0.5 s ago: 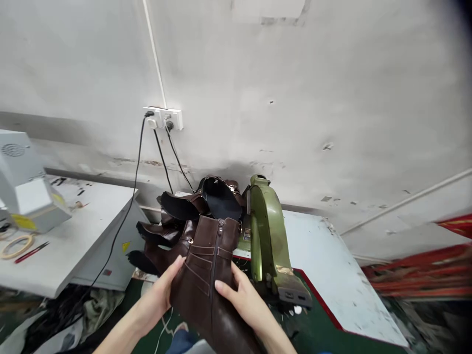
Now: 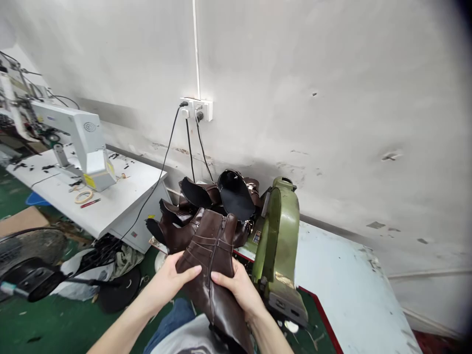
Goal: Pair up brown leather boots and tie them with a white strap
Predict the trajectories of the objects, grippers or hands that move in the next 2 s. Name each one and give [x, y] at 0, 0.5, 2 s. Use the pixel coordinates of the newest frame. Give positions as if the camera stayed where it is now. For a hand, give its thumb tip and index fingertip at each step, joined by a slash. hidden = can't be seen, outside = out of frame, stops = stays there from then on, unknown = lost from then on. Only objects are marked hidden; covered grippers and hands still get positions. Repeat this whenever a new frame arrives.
bunch of brown leather boot uppers: [212, 270] [203, 272] [212, 261]
left hand: [203, 265]/[205, 254] [181, 276]/[192, 260] [190, 233]/[191, 230]
right hand: [212, 275]/[211, 256] [204, 275]/[203, 263] [212, 260]/[226, 258]

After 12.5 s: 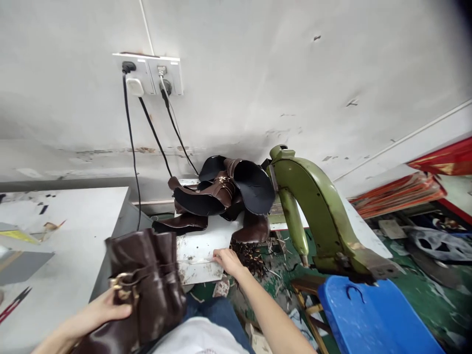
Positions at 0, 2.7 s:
bunch of brown leather boot uppers: [147, 295] [199, 261]
brown leather boot upper with buckle: [251, 187] [262, 169]
left hand: [130, 300]/[142, 285] [205, 281]/[205, 240]
right hand: [212, 257]/[216, 257] [273, 147]/[274, 147]

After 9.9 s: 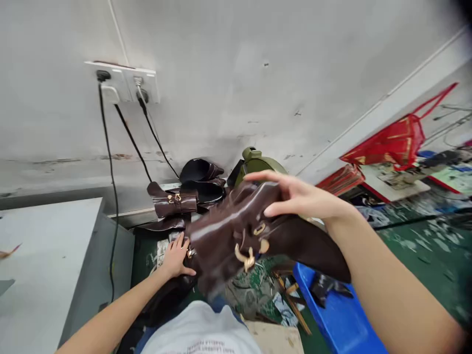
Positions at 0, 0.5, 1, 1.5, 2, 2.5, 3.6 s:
bunch of brown leather boot uppers: [173, 287] [159, 305] [155, 303] [156, 297] [155, 296] [153, 303] [156, 288]
brown leather boot upper with buckle: [247, 236] [184, 272] [191, 259] [187, 259] [185, 258] [188, 261] [187, 254]
brown leather boot upper with buckle: [176, 203] [176, 203] [176, 203] [176, 203] [176, 203] [176, 203] [162, 203]
left hand: [193, 257]/[191, 241] [181, 245]/[177, 240] [179, 251]/[178, 243] [185, 251]/[171, 244] [180, 250]/[165, 244] [182, 250]/[173, 248] [204, 263]/[195, 238]
right hand: [266, 208]/[247, 176] [176, 265]/[161, 258] [177, 242]/[178, 238] [175, 242]/[172, 227] [186, 249]/[183, 235] [193, 250]/[190, 236] [153, 200]/[161, 196]

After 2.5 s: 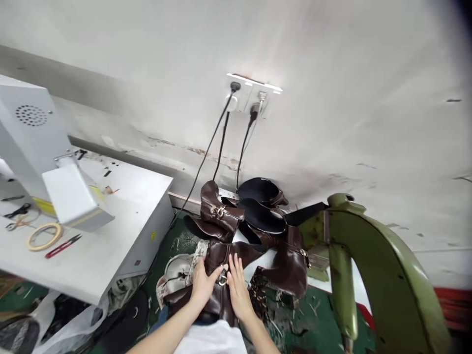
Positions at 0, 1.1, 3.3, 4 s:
bunch of brown leather boot uppers: [181, 303] [187, 289] [181, 296] hidden
brown leather boot upper with buckle: [219, 209] [213, 205] [215, 275] [213, 257]
left hand: [217, 265]/[209, 255] [235, 294]/[235, 260] [222, 271]/[222, 257] [230, 306]/[237, 255]
right hand: [230, 273]/[230, 255] [211, 202]/[218, 201] [233, 274]/[231, 270] [227, 275]/[229, 269]

